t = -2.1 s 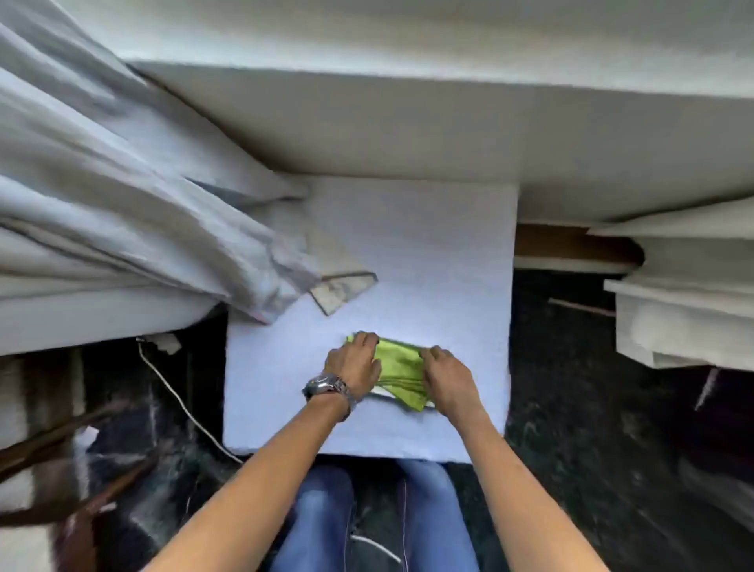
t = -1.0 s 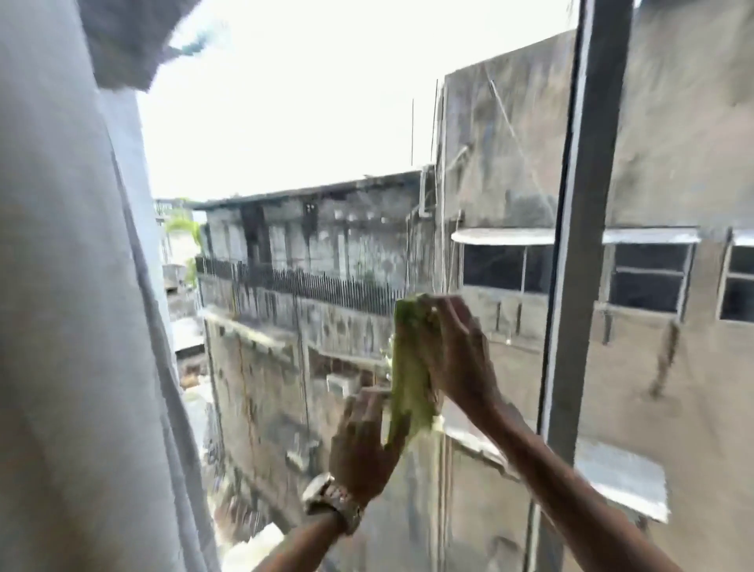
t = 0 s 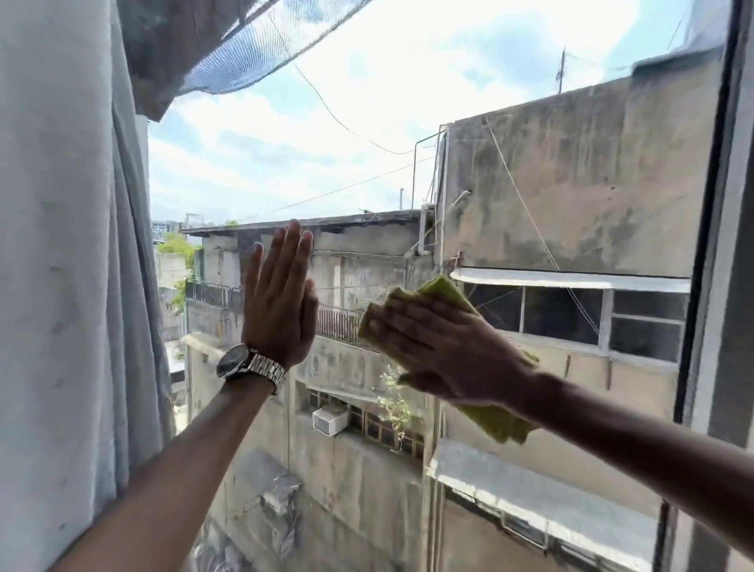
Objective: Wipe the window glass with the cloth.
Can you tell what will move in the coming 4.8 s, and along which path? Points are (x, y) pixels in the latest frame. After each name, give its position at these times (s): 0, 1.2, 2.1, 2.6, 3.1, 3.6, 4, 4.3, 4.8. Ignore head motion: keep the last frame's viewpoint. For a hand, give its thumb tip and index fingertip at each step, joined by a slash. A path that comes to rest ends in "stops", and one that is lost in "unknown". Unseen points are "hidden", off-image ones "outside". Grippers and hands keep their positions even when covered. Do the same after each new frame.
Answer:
green cloth: (448, 356) (486, 399) (493, 408) (426, 234) (421, 372) (404, 283) (448, 341) (468, 387) (464, 219)
right hand: (397, 368)/(380, 312) (452, 425)/(413, 390) (441, 385)/(467, 324) (367, 210)/(403, 146) (353, 382)/(375, 302) (345, 252)/(386, 192) (382, 325)/(427, 252) (406, 367)/(448, 300) (405, 181)/(457, 117)

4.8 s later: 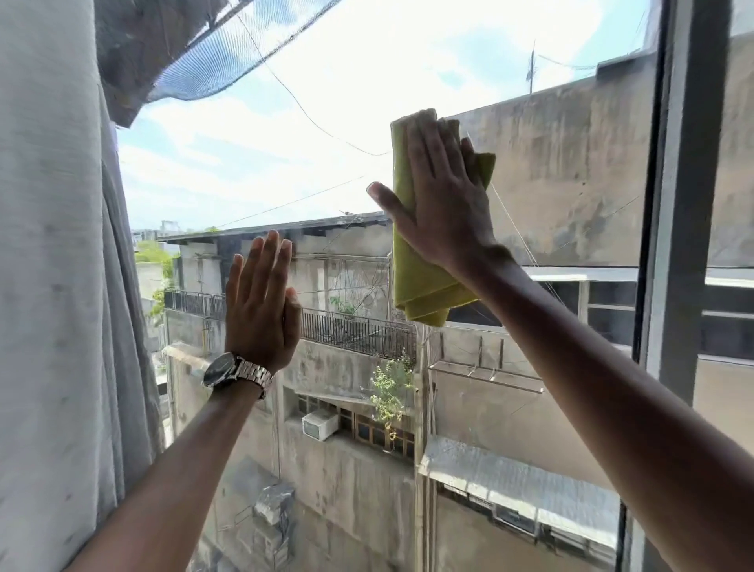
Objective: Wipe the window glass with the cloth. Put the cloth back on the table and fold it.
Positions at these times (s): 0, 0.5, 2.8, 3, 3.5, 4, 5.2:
green cloth: (434, 222) (482, 442) outside outside hidden hidden hidden
left hand: (289, 288)/(282, 243) (287, 284)/(279, 240) outside outside unknown
right hand: (376, 187)/(423, 126) (428, 423)/(463, 360) outside outside unknown

